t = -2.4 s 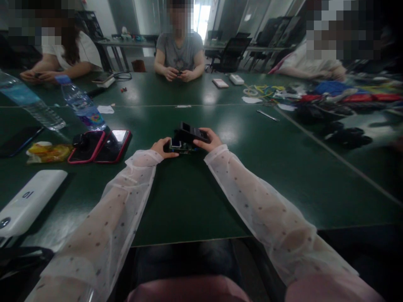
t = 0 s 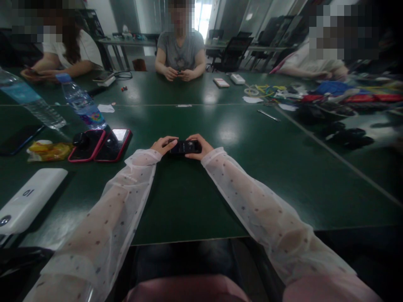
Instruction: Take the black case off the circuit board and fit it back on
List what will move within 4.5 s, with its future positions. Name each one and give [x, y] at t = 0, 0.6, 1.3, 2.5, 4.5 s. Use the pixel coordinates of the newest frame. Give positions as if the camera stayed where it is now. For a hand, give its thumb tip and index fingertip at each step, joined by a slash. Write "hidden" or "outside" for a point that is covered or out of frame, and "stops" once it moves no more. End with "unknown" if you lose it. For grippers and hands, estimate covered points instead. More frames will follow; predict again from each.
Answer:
black plastic case: [184, 147] [184, 148] [183, 148] [189, 136] [186, 141]
left hand: [176, 141]/[178, 139] [178, 144]/[179, 139] [178, 143]/[178, 139] [176, 154]/[175, 139] [176, 154]/[173, 136]
right hand: [187, 156]/[188, 141] [188, 149]/[190, 139] [187, 149]/[189, 141] [192, 142]/[196, 132] [189, 148]/[191, 134]

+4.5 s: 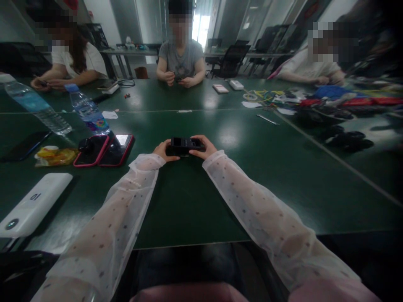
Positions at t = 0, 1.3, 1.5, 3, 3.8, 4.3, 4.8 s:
black plastic case: [187, 146] [184, 151] [183, 152] [183, 150] [184, 150] [197, 135] [205, 133]
left hand: [177, 159]/[174, 141] [177, 147]/[178, 143] [178, 148]/[179, 143] [176, 144]/[178, 144] [180, 159]/[179, 143] stops
right hand: [189, 153]/[192, 139] [187, 157]/[189, 144] [187, 151]/[188, 145] [187, 149]/[189, 145] [187, 159]/[186, 144] [200, 139]/[200, 132] [205, 135]/[206, 131]

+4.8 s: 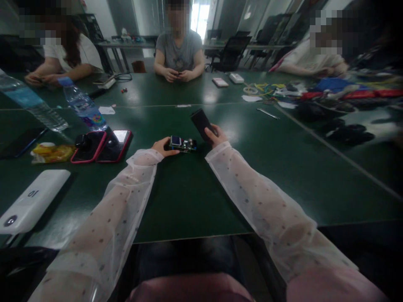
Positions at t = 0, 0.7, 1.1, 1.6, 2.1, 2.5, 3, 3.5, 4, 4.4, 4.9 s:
black plastic case: [205, 127] [183, 144] [183, 145] [184, 147] [184, 147] [184, 146] [186, 140] [186, 142] [186, 142] [185, 143] [187, 140]
left hand: [178, 153]/[176, 141] [179, 151]/[176, 140] [179, 147]/[178, 140] [179, 148]/[178, 140] [179, 144]/[180, 141] [179, 142]/[178, 139] [173, 130]/[176, 132] [176, 134]/[177, 137] [176, 132]/[176, 137] [177, 133]/[176, 137] [169, 128]/[176, 138]
right hand: [205, 129]/[206, 125] [187, 153]/[187, 138] [188, 149]/[188, 138] [189, 148]/[191, 137] [188, 148]/[190, 137] [188, 146]/[191, 137] [190, 139]/[193, 135] [188, 141]/[191, 139] [185, 149]/[187, 136] [185, 151]/[188, 138] [187, 147]/[190, 135]

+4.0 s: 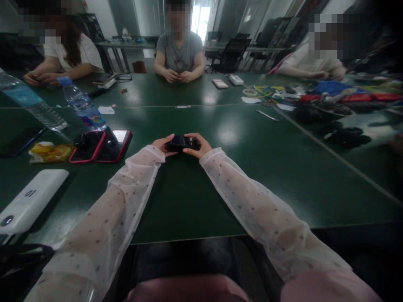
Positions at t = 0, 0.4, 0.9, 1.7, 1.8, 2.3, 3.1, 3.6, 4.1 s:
black plastic case: [184, 143] [184, 144] [186, 141] [205, 128] [203, 129] [200, 133] [200, 132] [188, 138] [184, 143]
left hand: [175, 133]/[175, 138] [176, 134]/[175, 138] [168, 129]/[175, 139] [180, 150]/[175, 139] [180, 151]/[174, 140] [179, 156]/[176, 143] stops
right hand: [184, 150]/[186, 137] [184, 152]/[186, 139] [186, 148]/[189, 136] [204, 132]/[209, 126] [202, 134]/[208, 126] [200, 140]/[204, 129] [199, 140]/[206, 128] [188, 147]/[191, 131] [187, 153]/[188, 138]

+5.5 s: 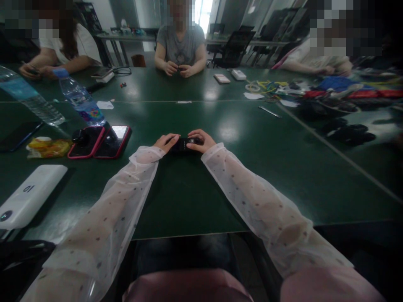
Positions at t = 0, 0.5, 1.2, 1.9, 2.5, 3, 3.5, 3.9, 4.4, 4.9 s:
black plastic case: [184, 144] [184, 145] [182, 138] [187, 133] [205, 125] [187, 133] [182, 140] [182, 142] stops
left hand: [177, 136]/[180, 137] [179, 135]/[179, 137] [174, 131]/[176, 133] [180, 150]/[174, 131] [177, 150]/[175, 131] [177, 150]/[174, 132] [178, 139]/[173, 128] [176, 134]/[178, 132] stops
right hand: [187, 147]/[189, 136] [186, 146]/[187, 138] [186, 139]/[187, 135] [187, 141]/[192, 128] [203, 131]/[212, 123] [188, 142]/[192, 128] [186, 149]/[186, 135] [185, 152]/[186, 137] [184, 144]/[187, 136] [185, 146]/[188, 136]

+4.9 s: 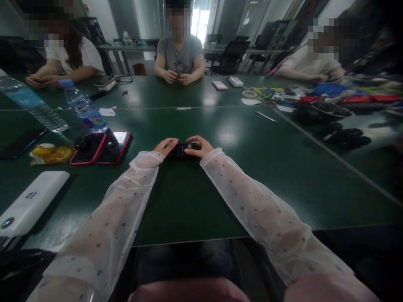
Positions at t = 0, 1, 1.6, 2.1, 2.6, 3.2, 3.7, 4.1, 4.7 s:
black plastic case: [183, 149] [182, 145] [194, 134] [202, 134] [200, 135] [199, 138] [199, 137] [199, 138] [201, 130]
left hand: [177, 141]/[179, 141] [179, 155]/[176, 137] stops
right hand: [185, 152]/[187, 142] [185, 155]/[186, 141] [196, 140]/[199, 131] [201, 140]/[209, 132] [200, 142]/[207, 133] [205, 133]/[205, 133] [198, 143]/[205, 132] [198, 143]/[205, 133] [200, 138]/[207, 128]

